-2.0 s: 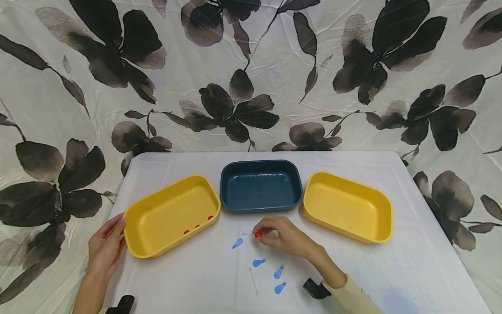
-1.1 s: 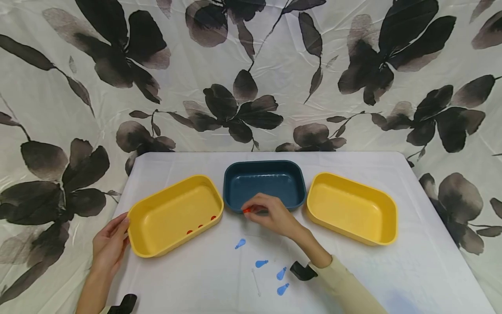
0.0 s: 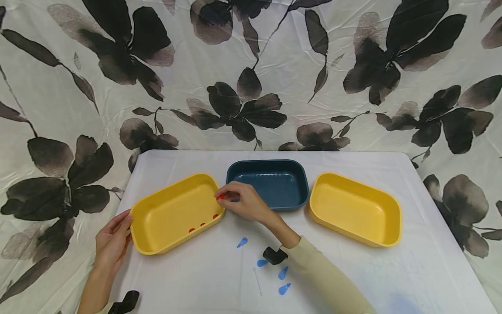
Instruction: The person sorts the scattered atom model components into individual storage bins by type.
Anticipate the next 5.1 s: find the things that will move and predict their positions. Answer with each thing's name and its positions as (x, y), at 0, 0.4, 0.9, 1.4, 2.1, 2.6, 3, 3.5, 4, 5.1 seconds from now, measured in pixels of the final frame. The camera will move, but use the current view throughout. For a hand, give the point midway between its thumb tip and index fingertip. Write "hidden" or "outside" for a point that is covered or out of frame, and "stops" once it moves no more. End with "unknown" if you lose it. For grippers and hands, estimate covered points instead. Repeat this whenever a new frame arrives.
red atom model ball: (220, 197) (210, 198) (203, 202) (196, 208) (194, 220) (195, 226) stops
right hand: (211, 199) (203, 200) (194, 205) (188, 210) (187, 220) (187, 225) (188, 223) (191, 217) (195, 215) (214, 208)

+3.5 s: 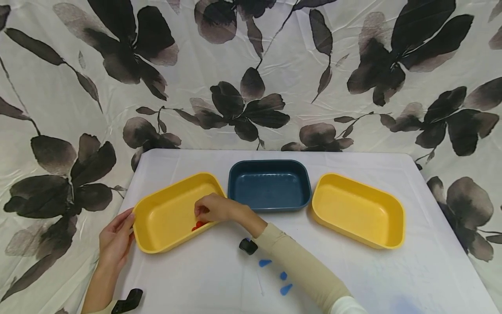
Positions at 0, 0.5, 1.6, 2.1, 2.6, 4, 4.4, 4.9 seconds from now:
left hand: (129, 208) (130, 208) (130, 209) (130, 209) (131, 209) (148, 211) (172, 209) (196, 208)
right hand: (193, 217) (197, 214) (216, 208) (230, 210) (243, 215) (264, 217) (271, 217) (281, 219)

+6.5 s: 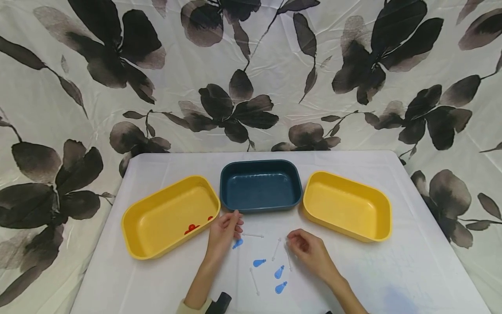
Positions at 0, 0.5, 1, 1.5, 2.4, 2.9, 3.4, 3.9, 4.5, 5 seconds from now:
white bond stick: (288, 259) (288, 259) (288, 256) (285, 245) (286, 218) (284, 199) (281, 188) (277, 186) (273, 188) (274, 191)
right hand: (280, 240) (278, 245) (278, 246) (278, 241) (277, 208) (276, 189) (275, 178) (270, 175) (264, 179) (265, 183)

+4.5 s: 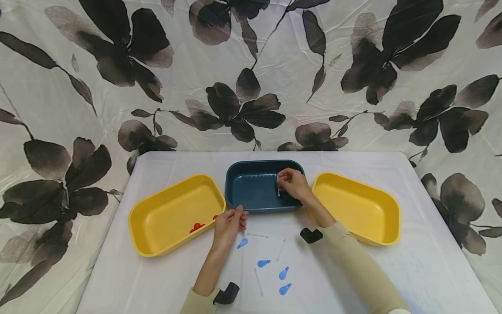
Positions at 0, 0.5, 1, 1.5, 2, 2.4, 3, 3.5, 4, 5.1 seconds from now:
white bond stick: (281, 250) (281, 250) (281, 250) (281, 250) (281, 250) (281, 250) (281, 250) (281, 250) (281, 250) (289, 232)
right hand: (270, 179) (271, 183) (272, 180) (274, 181) (280, 187) (284, 199) (279, 223) (280, 236) (277, 240) (280, 219)

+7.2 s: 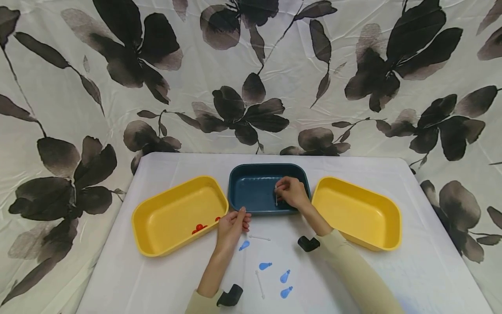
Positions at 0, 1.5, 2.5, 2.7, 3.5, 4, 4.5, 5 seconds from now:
right hand: (268, 188) (273, 189) (270, 207) (266, 213) (250, 228) (247, 234) (251, 236) (255, 231)

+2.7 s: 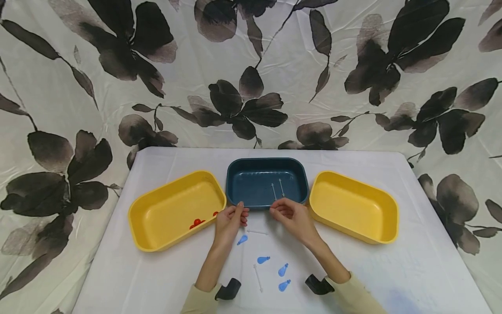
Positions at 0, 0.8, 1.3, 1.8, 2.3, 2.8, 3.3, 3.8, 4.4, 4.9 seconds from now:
white bond stick: (257, 232) (257, 232) (257, 232) (256, 232) (260, 228) (264, 222) (266, 211) (268, 197) (266, 191) (264, 194)
right hand: (264, 209) (248, 224) (245, 230) (249, 232) (253, 227) (255, 217) (257, 203) (260, 188) (259, 183) (257, 184)

